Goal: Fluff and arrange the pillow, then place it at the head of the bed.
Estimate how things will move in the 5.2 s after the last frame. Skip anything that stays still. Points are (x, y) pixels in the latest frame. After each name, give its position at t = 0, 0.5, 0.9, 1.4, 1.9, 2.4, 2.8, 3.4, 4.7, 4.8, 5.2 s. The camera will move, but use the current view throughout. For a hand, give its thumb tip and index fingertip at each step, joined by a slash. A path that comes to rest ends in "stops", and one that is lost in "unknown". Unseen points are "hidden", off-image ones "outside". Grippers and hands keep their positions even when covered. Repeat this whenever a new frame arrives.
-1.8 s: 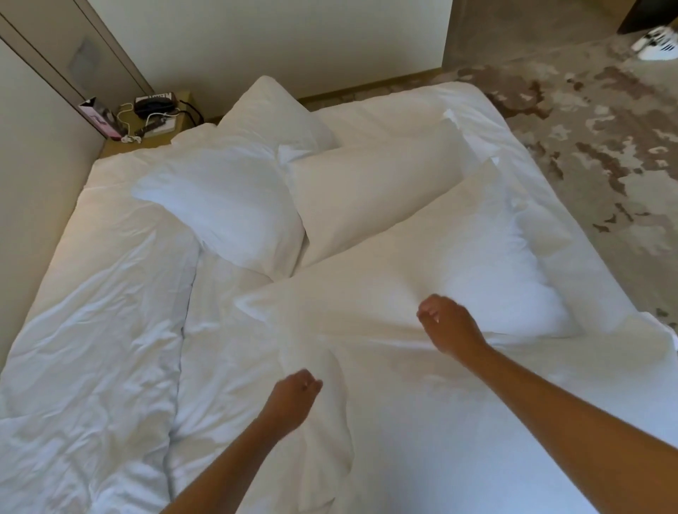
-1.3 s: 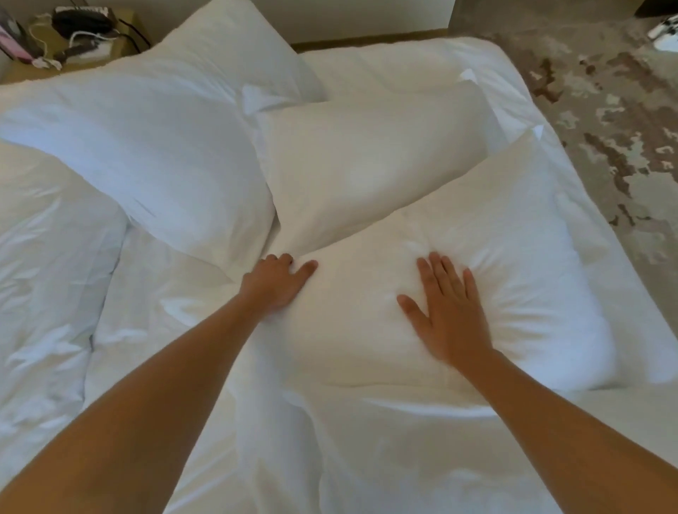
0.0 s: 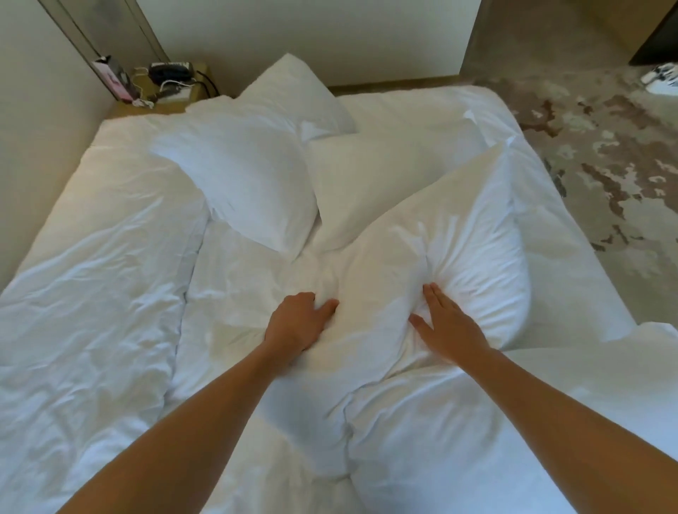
large white pillow: (408, 297) (262, 457) outside outside outside outside outside outside outside outside outside
left hand: (336, 300)/(314, 320) outside outside outside outside outside outside outside outside outside outside
right hand: (411, 314)/(428, 285) (293, 408)/(310, 339) (155, 511)/(183, 460) outside outside outside outside outside (55, 483)/(66, 477) outside outside

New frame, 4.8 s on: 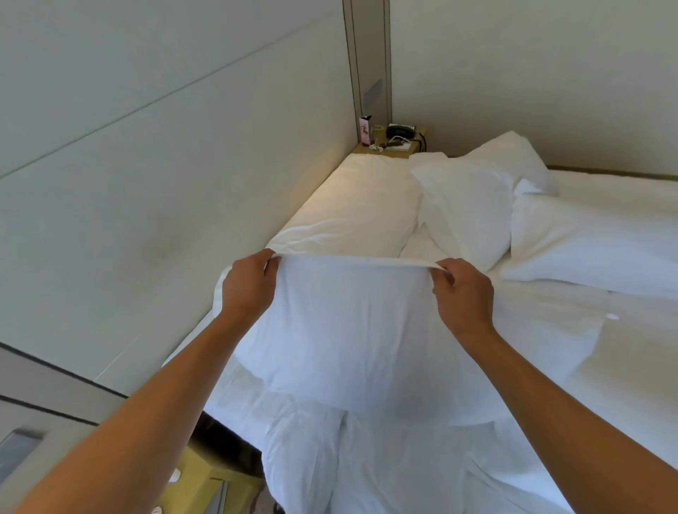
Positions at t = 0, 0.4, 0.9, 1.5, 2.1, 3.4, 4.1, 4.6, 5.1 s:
large white pillow: (381, 339) (282, 328) (254, 344) (263, 337) (278, 331) (195, 256) (229, 264) (233, 263) (235, 260)
left hand: (271, 256)/(274, 270) (180, 270)/(180, 290) (205, 301)/(215, 301) (220, 313)/(225, 307) (222, 306)/(217, 316) (119, 252)/(120, 265) (170, 250)/(173, 260) stops
right hand: (439, 268)/(434, 273) (339, 251)/(338, 254) (311, 296)/(315, 302) (311, 306)/(316, 311) (315, 301)/(318, 305) (235, 203)/(238, 204) (259, 211)/(262, 213) (270, 219)/(272, 218) (278, 209)/(277, 208)

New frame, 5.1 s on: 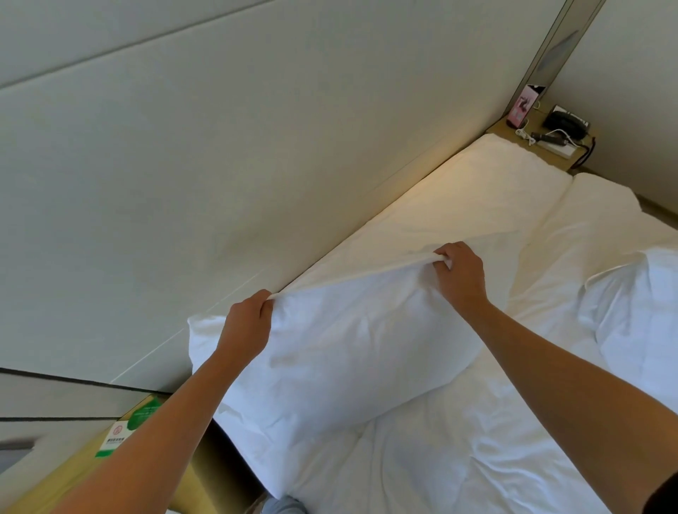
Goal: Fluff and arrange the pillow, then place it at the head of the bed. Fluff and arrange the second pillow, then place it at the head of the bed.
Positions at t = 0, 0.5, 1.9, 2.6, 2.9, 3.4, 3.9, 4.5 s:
large white pillow: (360, 344) (362, 311) (333, 263) stops
left hand: (264, 301)/(266, 318) (254, 274)/(258, 291) (274, 274)/(260, 244) (294, 330)/(291, 307) (425, 452)/(422, 420) outside outside outside
right hand: (443, 261)/(439, 256) (452, 217)/(446, 213) (330, 283)/(344, 261) (339, 351)/(354, 336) outside outside outside outside

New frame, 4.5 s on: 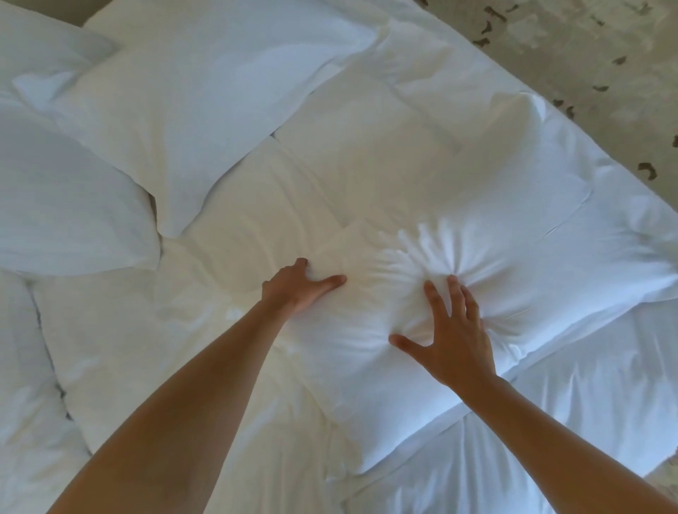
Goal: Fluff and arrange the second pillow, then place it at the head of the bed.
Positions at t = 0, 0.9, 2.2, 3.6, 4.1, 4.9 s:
white pillow: (466, 270) (414, 404) (324, 503) outside outside outside
left hand: (347, 274)/(308, 266) outside outside outside outside unknown
right hand: (390, 334)/(432, 278) outside/(472, 468) outside/(287, 477) (304, 484)/(308, 491) outside outside

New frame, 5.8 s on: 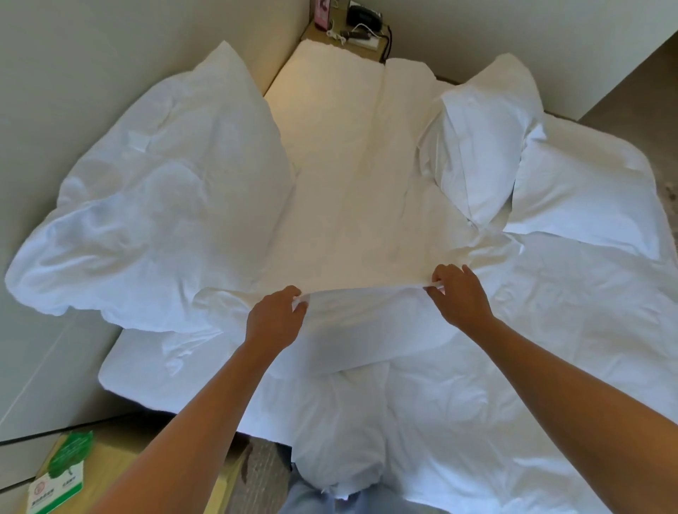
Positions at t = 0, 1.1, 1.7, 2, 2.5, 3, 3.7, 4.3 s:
white pillow: (366, 318) (403, 319) (379, 297) (339, 267) (327, 259) (283, 247) (273, 231) (280, 224)
left hand: (302, 298)/(299, 292) (291, 312)/(292, 323) (248, 296)/(254, 316) (219, 298)/(230, 321) (255, 294)/(264, 314) (216, 277)/(226, 292) (209, 255)/(219, 266) (230, 290)/(195, 265)
right hand: (431, 286)/(439, 287) (444, 269)/(445, 274) (418, 213)/(417, 222) (378, 170)/(372, 174) (357, 171)/(353, 175) (307, 165)/(308, 173) (279, 166)/(275, 151) (269, 277)/(284, 243)

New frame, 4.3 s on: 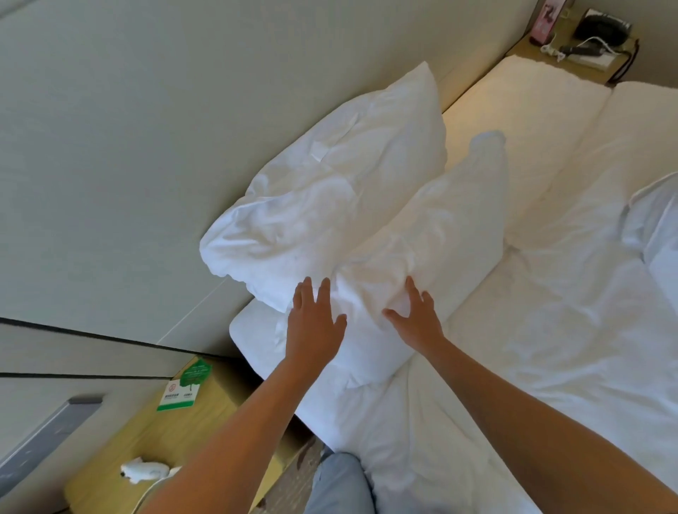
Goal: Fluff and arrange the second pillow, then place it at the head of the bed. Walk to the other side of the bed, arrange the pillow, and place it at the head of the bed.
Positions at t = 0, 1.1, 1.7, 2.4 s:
white pillow: (413, 265) (414, 331) hidden hidden
left hand: (343, 313)/(322, 278) (479, 501)/(472, 481) unknown
right hand: (383, 310)/(411, 278) outside unknown

